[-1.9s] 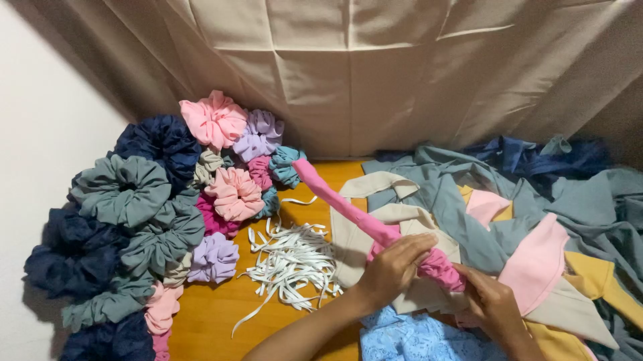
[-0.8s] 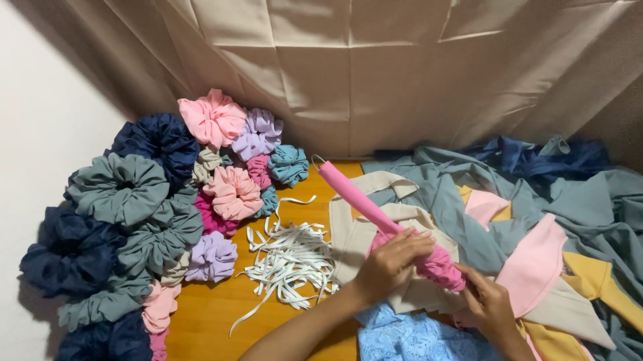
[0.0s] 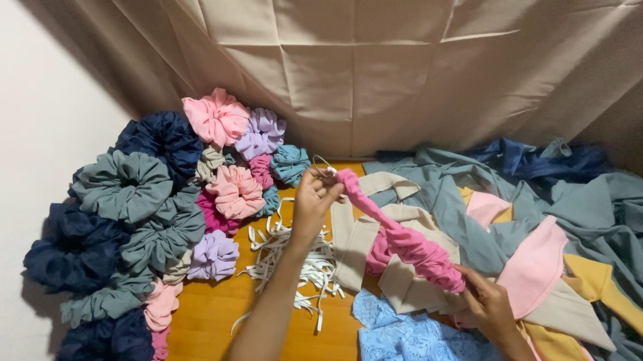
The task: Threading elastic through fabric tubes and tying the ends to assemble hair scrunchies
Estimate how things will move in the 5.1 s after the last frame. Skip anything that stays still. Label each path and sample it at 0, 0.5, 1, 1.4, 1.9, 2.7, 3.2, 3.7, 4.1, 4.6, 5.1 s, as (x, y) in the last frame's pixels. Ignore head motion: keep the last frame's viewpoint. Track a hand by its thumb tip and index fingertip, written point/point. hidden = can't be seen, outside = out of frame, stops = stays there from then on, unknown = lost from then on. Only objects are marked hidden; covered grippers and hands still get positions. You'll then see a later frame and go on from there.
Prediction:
bright pink fabric tube: (404, 241) (411, 243) (407, 245) (406, 246) (405, 252) (408, 254) (409, 252) (409, 257) (408, 256) (399, 253) (386, 253)
wire loop threader: (390, 229) (392, 228) (390, 228) (390, 231) (388, 236) (392, 239) (393, 238) (390, 238) (388, 238) (385, 239) (371, 237)
white elastic strip: (331, 171) (348, 180) (342, 184) (340, 187) (333, 204) (339, 209) (340, 205) (334, 218) (336, 217) (327, 193) (293, 184)
left hand: (343, 186)/(331, 175) (350, 186)/(333, 175) (338, 184)/(318, 169) (323, 181)/(329, 174) (323, 200)/(324, 196) (327, 206)/(325, 202) (330, 200)/(325, 200) (324, 209)/(329, 209) (328, 213)/(326, 212) (317, 178)/(317, 181) (267, 163)/(270, 164)
right hand: (462, 287)/(453, 266) (464, 286)/(455, 265) (457, 285)/(449, 267) (460, 288)/(451, 267) (463, 290)/(451, 269) (468, 285)/(459, 268) (469, 286)/(460, 268) (469, 289)/(459, 268) (469, 290)/(458, 268) (450, 290)/(441, 270) (444, 289)/(434, 272)

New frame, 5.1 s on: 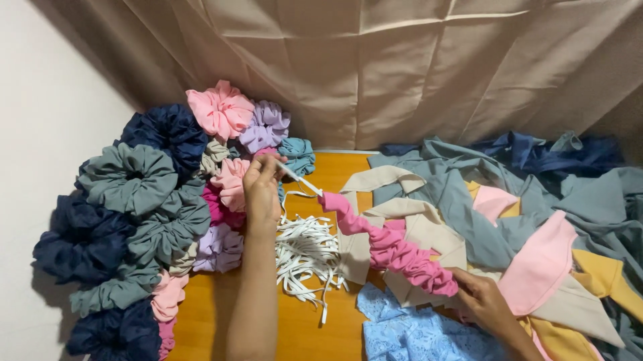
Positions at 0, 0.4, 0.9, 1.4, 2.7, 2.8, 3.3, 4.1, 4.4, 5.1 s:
bright pink fabric tube: (392, 249) (400, 239) (408, 238) (407, 236) (403, 246) (401, 240) (389, 230) (380, 221) (384, 222) (384, 219)
wire loop threader: (377, 233) (392, 228) (397, 226) (399, 221) (388, 239) (393, 234) (383, 224) hidden hidden hidden
white elastic strip: (299, 178) (322, 173) (344, 182) (331, 175) (336, 181) (337, 181) (313, 169) hidden hidden (332, 178)
left hand: (272, 157)/(276, 159) (313, 164)/(312, 164) (337, 173)/(338, 173) (332, 177)/(317, 169) (361, 189)/(361, 189) (328, 171)/(326, 167) (304, 162)/(301, 162) (313, 169)/(311, 169) (326, 174)/(324, 173) (339, 181)/(333, 175)
right hand: (450, 286)/(440, 268) (457, 282)/(450, 263) (460, 278)/(453, 261) (455, 277)/(446, 262) (447, 281)/(436, 265) (455, 281)/(444, 263) (449, 279)/(442, 261) (449, 272)/(438, 260) (439, 273)/(436, 262) (431, 249)/(423, 240)

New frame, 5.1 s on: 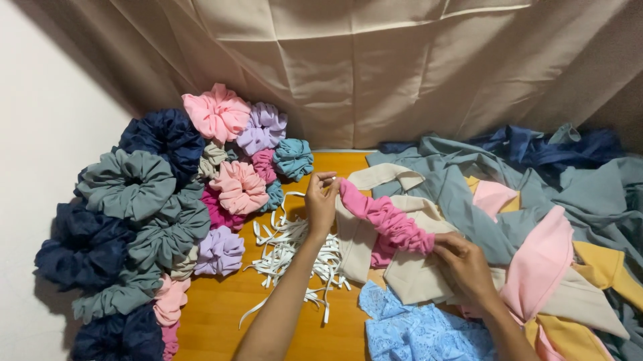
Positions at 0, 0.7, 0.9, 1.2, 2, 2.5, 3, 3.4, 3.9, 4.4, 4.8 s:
white elastic strip: (333, 178) (334, 182) (334, 181) (331, 180) hidden hidden hidden hidden (345, 195) stops
left hand: (339, 181)/(334, 176) (349, 185)/(333, 176) (349, 185)/(332, 176) (346, 182)/(330, 177) (342, 181)/(335, 181) (362, 192)/(335, 179) (366, 195)/(344, 184) (390, 224)/(354, 190) (393, 234)/(364, 205) (379, 220)/(362, 206) (391, 230)/(364, 208)
right hand: (435, 247)/(427, 238) (422, 251)/(426, 247) (419, 251)/(421, 244) (424, 245)/(417, 246) (417, 251)/(415, 241) (421, 248)/(417, 238) (415, 250)/(415, 243) (402, 244)/(408, 236) (396, 242)/(400, 236) stops

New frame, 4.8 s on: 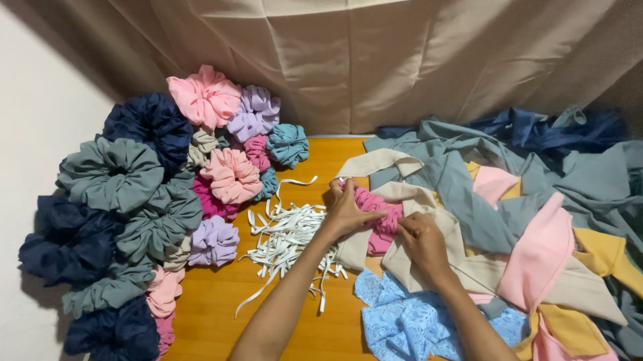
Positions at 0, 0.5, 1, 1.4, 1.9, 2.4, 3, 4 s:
bright pink fabric tube: (376, 206) (378, 208) (376, 197) (352, 198) (357, 201) (360, 193) (376, 201) (407, 186)
wire loop threader: hidden hidden hidden hidden (474, 264) (491, 268) hidden hidden
white elastic strip: (341, 179) (339, 174) (340, 162) hidden hidden hidden hidden hidden
left hand: (386, 216)/(359, 193) (380, 206)/(359, 190) (376, 191)/(359, 180) (309, 155)/(306, 153) (304, 155)/(301, 153) (284, 149)/(283, 146) (330, 175)/(328, 152) (312, 172)/(310, 138)
right hand: (396, 227)/(395, 225) (393, 222)/(395, 221) (404, 219)/(398, 210) (402, 228)/(391, 215) (415, 240)/(406, 221) (436, 239)/(420, 221) (448, 239)/(435, 224) (533, 244)/(526, 229)

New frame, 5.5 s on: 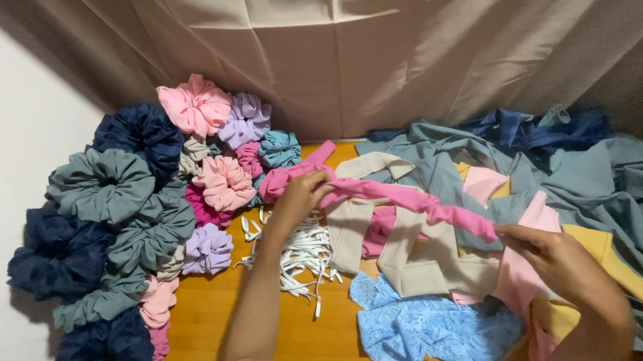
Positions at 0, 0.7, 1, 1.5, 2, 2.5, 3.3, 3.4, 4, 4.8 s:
bright pink fabric tube: (382, 193) (337, 177) (344, 187) (393, 208) (325, 190) (329, 172) (374, 184) (379, 183) (369, 179) (369, 200)
wire loop threader: hidden (549, 206) (511, 202) hidden hidden hidden (509, 260) (515, 270) (505, 255) hidden
left hand: (331, 187)/(337, 185) (281, 171)/(279, 173) (327, 188)/(330, 185) (376, 233)/(386, 222) (256, 169)/(262, 168) (229, 153)/(228, 151) (282, 171)/(284, 168) (284, 167)/(286, 169) (284, 165)/(284, 165) (303, 165)/(307, 159)
right hand: (508, 246)/(493, 234) (572, 229)/(561, 211) (518, 215)/(507, 199) (458, 238)/(450, 198) (432, 242)/(426, 231) (471, 214)/(470, 204) (560, 208)/(566, 208) (568, 209)/(576, 215) (541, 200)/(545, 198) (521, 205)/(526, 200)

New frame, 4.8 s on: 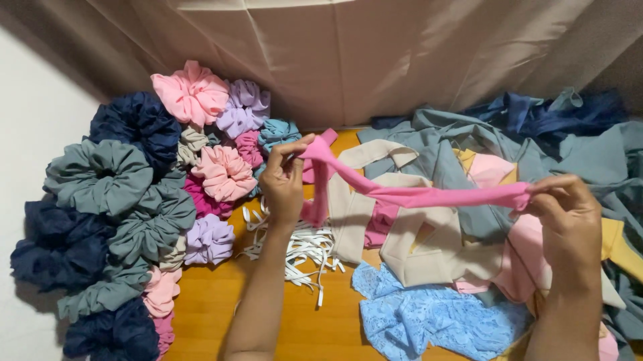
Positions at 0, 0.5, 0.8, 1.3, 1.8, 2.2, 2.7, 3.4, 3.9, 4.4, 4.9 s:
bright pink fabric tube: (370, 191) (351, 195) stops
wire loop threader: hidden hidden hidden (505, 198) (440, 203) (409, 216) (389, 249) (397, 250) (398, 250) (404, 245) (399, 250)
white elastic strip: hidden hidden hidden (327, 175) (348, 165) (346, 161) (363, 173) (351, 203) (376, 185) (362, 183) (348, 181)
left hand: (302, 155)/(306, 148) (303, 213)/(306, 208) (309, 215)/(310, 209) (333, 181)/(329, 169) (351, 168)/(353, 160) (353, 164)/(344, 158) (364, 174)/(351, 169) (376, 185)/(370, 174) (372, 190)/(368, 185) (381, 188)/(379, 178) (372, 181)/(368, 189)
right hand: (529, 193)/(534, 189) (467, 212)/(457, 205) (496, 202)/(487, 194) (505, 199)/(501, 193) (450, 225)/(442, 209) (419, 238)/(412, 221) (384, 262)/(385, 244) (379, 191)/(373, 172) (384, 186)/(378, 173) (397, 178)/(396, 165) (383, 183)/(380, 173)

